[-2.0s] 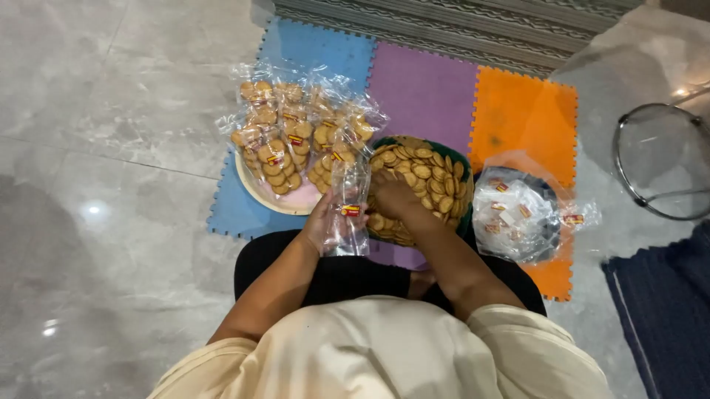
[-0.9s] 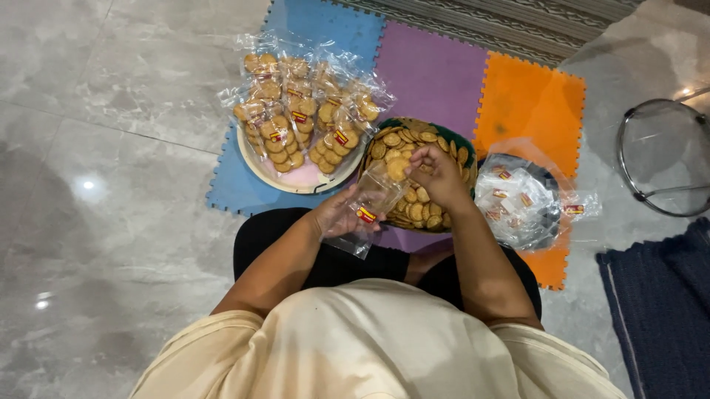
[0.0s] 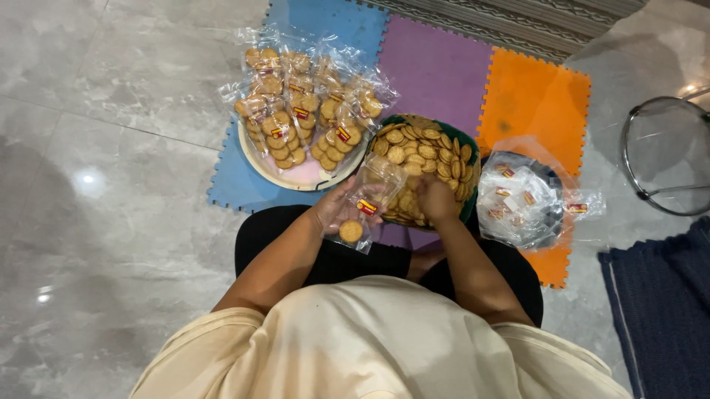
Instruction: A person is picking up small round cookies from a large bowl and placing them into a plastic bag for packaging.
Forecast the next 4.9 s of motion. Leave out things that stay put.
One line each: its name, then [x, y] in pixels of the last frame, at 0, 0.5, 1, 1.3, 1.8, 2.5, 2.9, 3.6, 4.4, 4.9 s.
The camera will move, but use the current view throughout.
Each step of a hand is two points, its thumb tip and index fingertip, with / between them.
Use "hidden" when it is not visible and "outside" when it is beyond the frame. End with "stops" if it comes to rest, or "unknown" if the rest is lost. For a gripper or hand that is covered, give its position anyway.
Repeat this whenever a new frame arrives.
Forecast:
clear plastic bag with red and yellow label: [369, 202] [372, 206] [374, 210] [375, 210] [376, 210] [375, 211] [391, 167] [398, 173] [387, 185] [384, 188]
small round cookie: [351, 231] [350, 233] [350, 236] [351, 236] [353, 235] [352, 235] [358, 172] [368, 172] [370, 178] [372, 179]
small round cookie: hidden [424, 154] [397, 191] [404, 184] [407, 171] [367, 212] hidden hidden [387, 181] [379, 197]
left hand: [351, 173]/[384, 184] [357, 177]/[389, 190] [363, 182]/[390, 200] [363, 182]/[389, 199] [365, 181]/[393, 199] [362, 180]/[392, 199] [357, 179]/[363, 168] [364, 186]/[360, 163] [365, 191]/[364, 168] [366, 190]/[363, 169]
right hand: [420, 188]/[421, 181] [432, 160]/[439, 148] [402, 186]/[401, 176] [413, 181]/[408, 172] [424, 170]/[420, 162] [403, 198]/[398, 190] [416, 172]/[425, 169] [433, 175]/[437, 177] [397, 207]/[392, 195] [396, 201]/[389, 188]

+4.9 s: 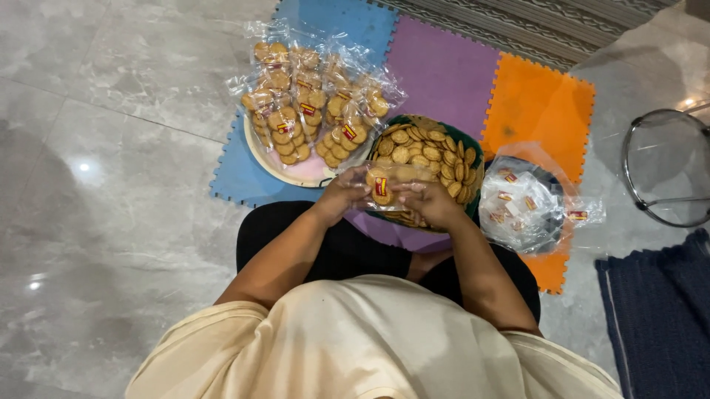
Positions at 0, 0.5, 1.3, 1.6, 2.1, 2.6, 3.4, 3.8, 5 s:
small round cookie: [376, 177] [377, 177] [371, 177] [372, 178] [365, 177] [359, 179] [363, 179] [356, 184] [356, 186]
small round cookie: [383, 195] [381, 194] [377, 191] [379, 195] [380, 193] [369, 197] [371, 197] [359, 203] [357, 208]
left hand: [370, 188]/[368, 167] [367, 190]/[366, 172] [366, 191]/[364, 179] [363, 188]/[362, 178] [368, 191]/[364, 174] [363, 189]/[360, 178] [359, 183]/[359, 178] [363, 187]/[366, 177] [369, 198]/[369, 184]
right hand: [399, 200]/[393, 186] [406, 196]/[397, 186] [385, 200]/[391, 175] [388, 202]/[389, 189] [385, 194]/[391, 182] [392, 204]/[386, 193] [390, 206]/[390, 192] [385, 218]/[385, 211] [383, 222]/[379, 209]

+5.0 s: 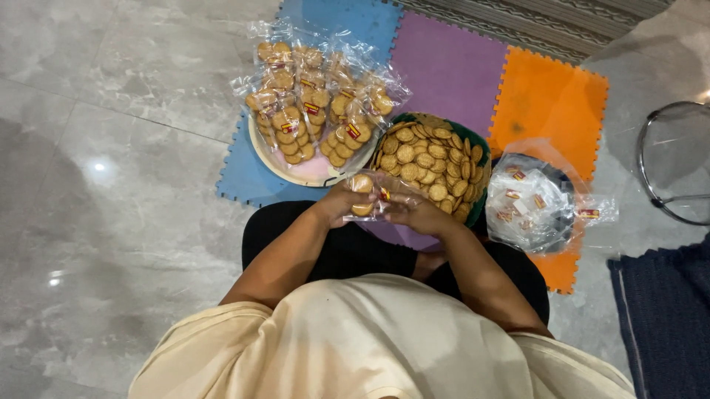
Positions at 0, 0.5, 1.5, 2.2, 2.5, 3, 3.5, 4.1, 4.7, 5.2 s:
clear plastic bag with red and yellow label: [385, 195] [392, 187] [386, 173] [386, 177] [388, 184] stops
small round cookie: [361, 184] [357, 179] [348, 170] [348, 174] [352, 177] [356, 177] [361, 181] stops
small round cookie: [362, 206] [360, 200] [355, 191] [354, 195] [357, 197] [360, 196] [364, 202] stops
small round cookie: hidden hidden hidden [446, 163] [428, 176] [390, 191] [387, 192] [386, 183] [384, 179] [377, 179]
left hand: [373, 196]/[373, 182] [370, 192]/[372, 166] [365, 180]/[361, 160] [365, 183]/[361, 167] [362, 191]/[362, 174] [363, 179]/[369, 168] [376, 197]/[379, 167] [381, 199]/[379, 168] [376, 195]/[373, 177] [378, 195]/[374, 181]
right hand: [388, 220]/[384, 207] [417, 196]/[418, 195] [412, 201]/[417, 197] [457, 168]/[463, 162] [435, 176]/[441, 167] [414, 202]/[412, 188] [398, 207]/[406, 194] [394, 203]/[402, 192] [398, 194]/[399, 180] [396, 198]/[396, 183]

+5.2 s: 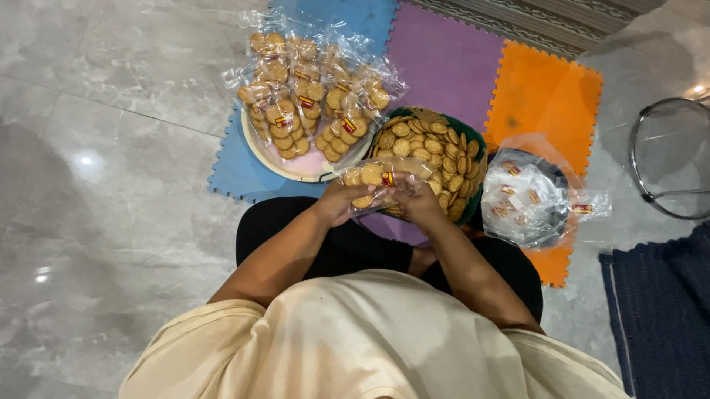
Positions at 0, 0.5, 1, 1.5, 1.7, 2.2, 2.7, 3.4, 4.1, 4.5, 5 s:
clear plastic bag with red and yellow label: [387, 181] [382, 171] [363, 149] [365, 153] [364, 156] [367, 157] [376, 166] [382, 176] [382, 180] stops
small round cookie: [353, 178] [344, 170] [328, 159] [328, 163] [329, 165] [332, 165] [339, 169] [346, 173] [347, 175] stops
small round cookie: [362, 198] [353, 190] [340, 176] [340, 180] [340, 182] [342, 184] [348, 187] [353, 193] [353, 195] stops
small round cookie: [373, 174] [363, 166] [342, 151] [343, 156] [344, 158] [346, 159] [356, 163] [362, 172] [365, 173] stops
small round cookie: hidden hidden hidden hidden hidden [426, 163] [445, 147] [389, 176] [374, 189] stops
left hand: [373, 190]/[369, 176] [361, 170]/[362, 165] [338, 156]/[342, 153] [339, 162]/[342, 158] [340, 164]/[343, 160] [342, 165]/[345, 159] [350, 170]/[355, 163] [356, 176]/[361, 173] [361, 181]/[362, 173] [365, 201]/[366, 177] [369, 194]/[366, 173]
right hand: [391, 194]/[391, 178] [418, 169]/[421, 176] [372, 189]/[374, 188] [450, 166]/[466, 148] [448, 172]/[460, 157] [427, 161]/[432, 163] [453, 148]/[462, 140] [402, 190]/[403, 170] [400, 191]/[391, 181] [407, 186]/[399, 178] [408, 196]/[396, 181]

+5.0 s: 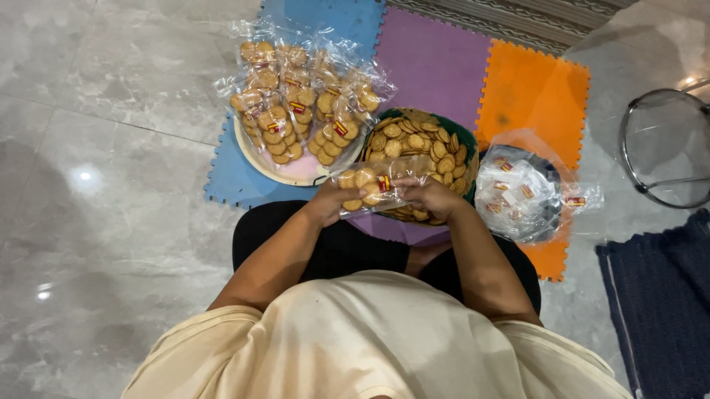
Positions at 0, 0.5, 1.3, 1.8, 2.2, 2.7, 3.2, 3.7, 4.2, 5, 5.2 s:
clear plastic bag with red and yellow label: [383, 184] [379, 189] [364, 160] [369, 169] [374, 177] [375, 178] [380, 183] [383, 184] [383, 183] [365, 164] [368, 165]
small round cookie: [346, 181] [343, 179] [325, 168] [329, 170] [336, 173] [338, 172] [342, 177] [346, 179] [346, 179] [329, 171] [331, 172]
small round cookie: [352, 202] [345, 201] [335, 186] [337, 191] [342, 194] [342, 195] [347, 199] [350, 201] [352, 203] [339, 191] [340, 193]
small round cookie: [364, 178] [362, 180] [342, 161] [346, 165] [354, 171] [356, 171] [361, 176] [364, 177] [364, 178] [346, 165] [347, 165]
small round cookie: [372, 194] [364, 198] [353, 177] [354, 183] [360, 189] [360, 191] [365, 195] [369, 196] [370, 197] [354, 182] [356, 183]
small round cookie: hidden hidden hidden hidden [440, 159] [402, 179] [390, 173] [386, 179] [384, 176] [365, 157] [367, 158]
left hand: [364, 197]/[362, 175] [360, 193]/[357, 180] [343, 173]/[341, 162] [344, 178]/[345, 166] [349, 185]/[349, 173] [352, 186]/[352, 174] [359, 190]/[357, 176] [363, 191]/[361, 177] [363, 191]/[361, 180] [345, 178]/[347, 170] [345, 180]/[347, 171]
right hand: [404, 197]/[391, 182] [403, 212]/[387, 199] [439, 208]/[444, 209] [437, 207]/[437, 202] [447, 162]/[457, 157] [426, 166]/[414, 168] [399, 190]/[403, 184] [397, 193]/[404, 169] [399, 187]/[401, 171] [434, 196]/[432, 188] [430, 208]/[429, 200]

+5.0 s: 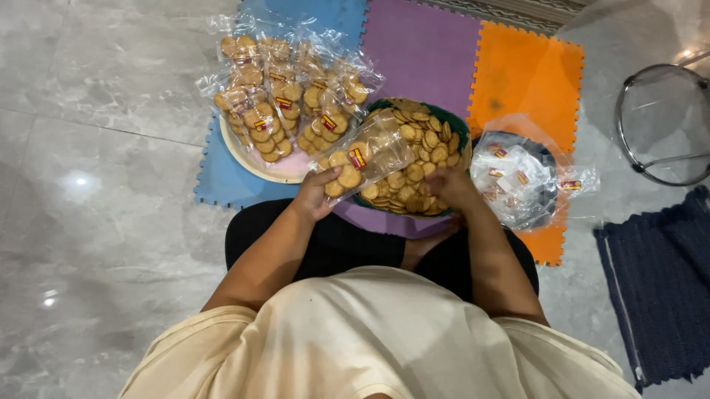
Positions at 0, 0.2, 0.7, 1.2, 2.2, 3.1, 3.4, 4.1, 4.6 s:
clear plastic bag with red and yellow label: [359, 158] [362, 160] [364, 164] [372, 173] [375, 183] [378, 183] [387, 185] [377, 200] [381, 198]
small round cookie: [323, 167] [325, 168] [327, 168] [333, 171] [338, 175] [340, 177] [353, 193] [353, 220] [357, 219]
small round cookie: [334, 187] [335, 188] [335, 190] [340, 193] [341, 197] [345, 199] [360, 210] [367, 230] [372, 229]
small round cookie: [339, 161] [341, 161] [344, 163] [351, 167] [356, 175] [359, 177] [369, 187] [362, 209] [366, 208]
small round cookie: [348, 177] [351, 178] [351, 181] [358, 187] [360, 194] [364, 195] [377, 201] [376, 218] [379, 217]
small round cookie: [358, 152] [361, 153] [363, 157] [372, 165] [377, 172] [379, 175] [386, 178] [371, 192] [374, 192]
small round cookie: hidden hidden [428, 154] [421, 156] [395, 190] [386, 190] [394, 191] [386, 200] [390, 199]
left hand: [339, 173]/[341, 166] [339, 175]/[342, 167] [340, 178]/[341, 166] [348, 184]/[348, 171] [354, 190]/[350, 176] [361, 190]/[357, 176] [333, 155]/[375, 171] [373, 207]/[376, 196] [379, 204]/[382, 189]
right hand: [429, 188]/[427, 180] [426, 201]/[425, 193] [433, 156]/[445, 147] [424, 155]/[435, 146] [402, 193]/[404, 198] [395, 180]/[396, 178] [404, 185]/[403, 175] [390, 195]/[386, 188] [395, 194]/[392, 186]

